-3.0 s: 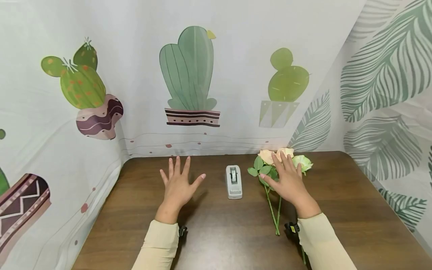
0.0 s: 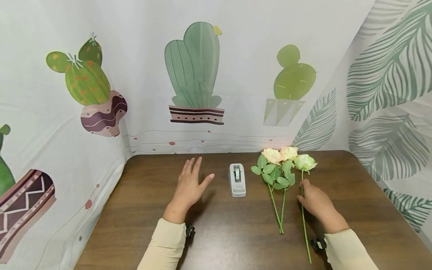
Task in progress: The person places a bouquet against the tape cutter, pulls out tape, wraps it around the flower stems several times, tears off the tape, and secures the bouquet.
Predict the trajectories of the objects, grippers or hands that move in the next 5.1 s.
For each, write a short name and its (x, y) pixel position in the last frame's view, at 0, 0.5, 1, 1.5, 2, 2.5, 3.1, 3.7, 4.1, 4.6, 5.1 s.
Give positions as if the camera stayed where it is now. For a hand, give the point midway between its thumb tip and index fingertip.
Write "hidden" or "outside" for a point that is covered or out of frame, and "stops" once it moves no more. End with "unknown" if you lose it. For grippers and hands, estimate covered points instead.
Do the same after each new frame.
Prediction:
pale green rose: (302, 189) (304, 190) (304, 187) (298, 182) (292, 179) (284, 174) (271, 173) (263, 173) (254, 176) (248, 180) (241, 184)
left hand: (202, 166) (206, 166) (209, 168) (211, 168) (213, 170) (217, 171) (221, 175) (227, 179) (232, 182) stops
right hand: (294, 190) (299, 187) (299, 184) (293, 179) (286, 176) (277, 173) (264, 172) (255, 172) (247, 176) (240, 182) (234, 189)

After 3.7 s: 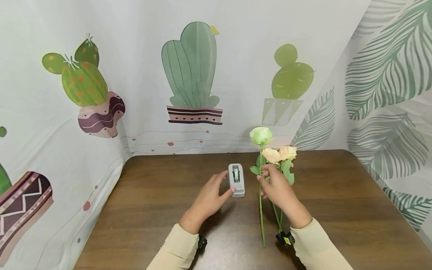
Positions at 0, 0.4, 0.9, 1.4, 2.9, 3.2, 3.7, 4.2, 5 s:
pale green rose: (261, 173) (253, 176) (246, 180) (238, 185) (235, 189) (234, 189) (232, 187) (229, 185) (224, 181)
right hand: (253, 172) (245, 176) (239, 182) (232, 189) (230, 191) (230, 190) (238, 186) (249, 180) (266, 176)

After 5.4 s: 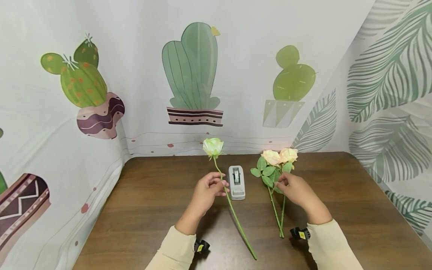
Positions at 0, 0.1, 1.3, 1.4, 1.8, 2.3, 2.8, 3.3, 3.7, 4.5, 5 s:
peach rose with leaves: (286, 182) (286, 182) (286, 182) (286, 182) (287, 182) (289, 182) (288, 181) (289, 180) (289, 180) (290, 177) (289, 174)
right hand: (272, 183) (273, 184) (282, 193) (282, 193) (285, 195) (285, 194) (284, 194) (285, 194) (285, 193) (285, 191) (285, 189)

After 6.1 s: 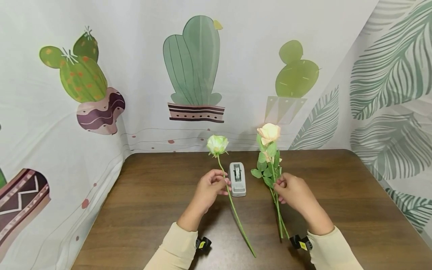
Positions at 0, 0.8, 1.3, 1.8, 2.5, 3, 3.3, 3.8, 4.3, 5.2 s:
peach rose with leaves: (273, 168) (258, 169) (248, 173) (242, 175) (237, 178) (231, 180) (229, 181) (228, 182) (225, 180) (223, 179)
right hand: (271, 185) (257, 187) (248, 191) (243, 193) (236, 195) (233, 197) (232, 196) (230, 197) (237, 191) (256, 186)

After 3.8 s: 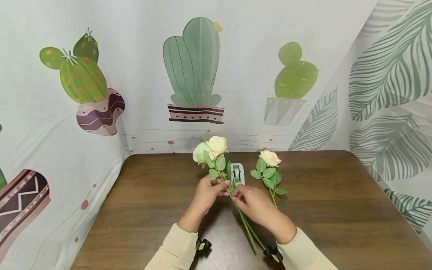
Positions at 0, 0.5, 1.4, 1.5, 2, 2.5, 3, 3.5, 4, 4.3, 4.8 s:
right hand: (229, 197) (237, 192) (256, 187) (257, 186) (262, 186) (269, 187) (275, 189) (274, 186) (271, 182) stops

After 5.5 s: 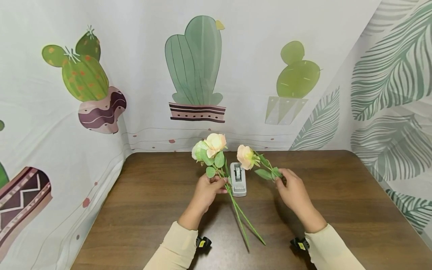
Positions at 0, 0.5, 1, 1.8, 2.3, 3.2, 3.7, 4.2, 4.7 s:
pale green rose: (226, 185) (226, 185) (225, 184) (225, 185) (225, 185) (222, 180) (218, 183) (214, 180) (211, 178)
peach rose with leaves: (225, 180) (224, 180) (223, 179) (222, 178) (222, 178) (223, 175) (219, 177) (215, 175) (213, 174)
peach rose with leaves: (274, 175) (268, 172) (260, 167) (248, 165) (236, 168) (226, 173) (222, 178) (220, 176) (219, 174)
left hand: (221, 179) (220, 179) (219, 178) (220, 176) (221, 174) (220, 172) (216, 171) (211, 168) (208, 165)
right hand: (270, 175) (263, 172) (255, 167) (243, 165) (230, 171) (223, 178) (221, 184) (232, 177) (229, 187)

